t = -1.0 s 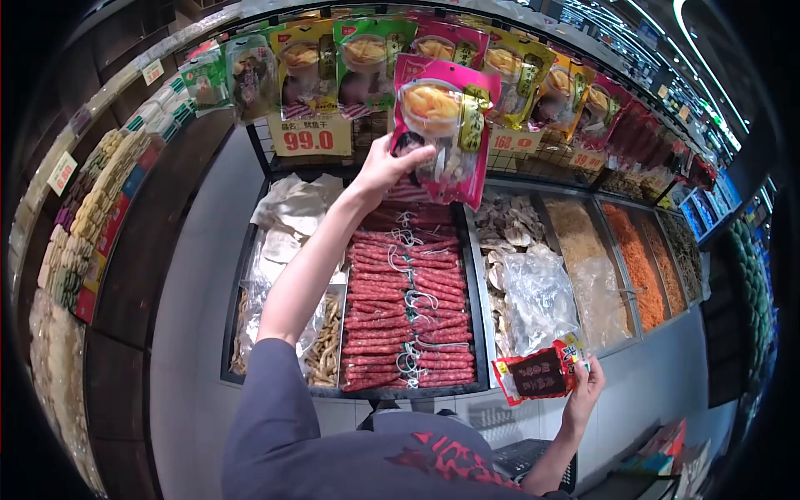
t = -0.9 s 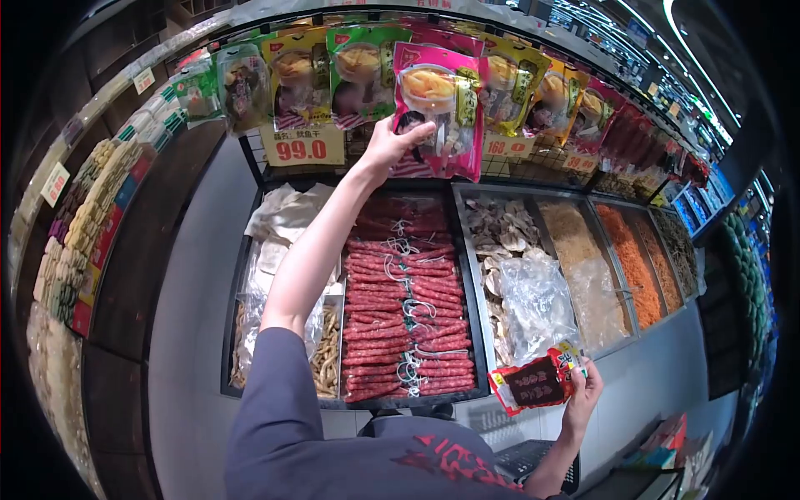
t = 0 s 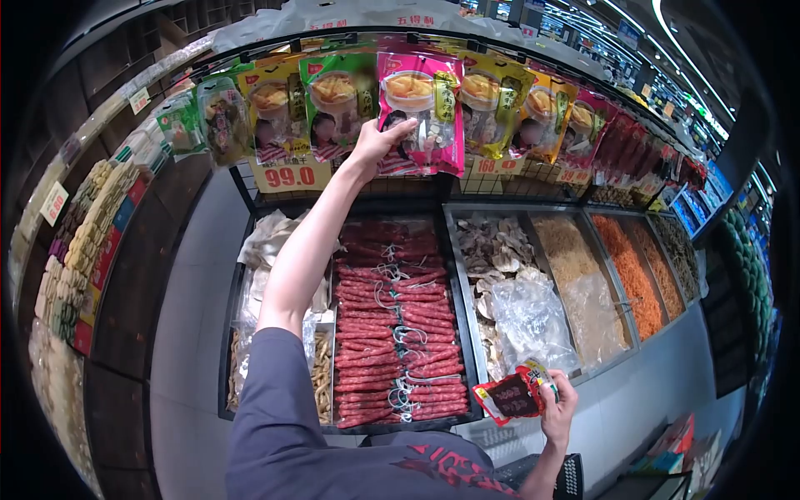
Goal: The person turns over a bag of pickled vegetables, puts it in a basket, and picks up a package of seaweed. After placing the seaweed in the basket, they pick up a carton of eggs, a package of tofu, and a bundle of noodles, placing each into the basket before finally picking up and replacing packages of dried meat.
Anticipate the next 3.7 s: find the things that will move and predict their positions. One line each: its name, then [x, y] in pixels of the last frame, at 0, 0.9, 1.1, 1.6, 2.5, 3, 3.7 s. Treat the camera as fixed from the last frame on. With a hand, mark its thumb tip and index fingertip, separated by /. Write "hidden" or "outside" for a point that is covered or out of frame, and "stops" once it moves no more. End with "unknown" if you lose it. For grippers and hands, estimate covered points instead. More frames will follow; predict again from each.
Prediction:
red vacuum pack of dark dried tofu: [514, 395] [538, 404] [559, 413] [625, 428] [688, 336] [704, 268] hidden
left hand: [414, 122]/[412, 123] [511, 373]/[530, 349] [530, 423]/[550, 402] [616, 436]/[619, 426] [686, 339]/[684, 335] [704, 272]/[702, 270] unknown
right hand: [545, 384]/[543, 391] [581, 398]/[578, 406] [603, 401]/[599, 409] [657, 440]/[654, 433] [671, 393]/[671, 391] [678, 365]/[677, 365] unknown

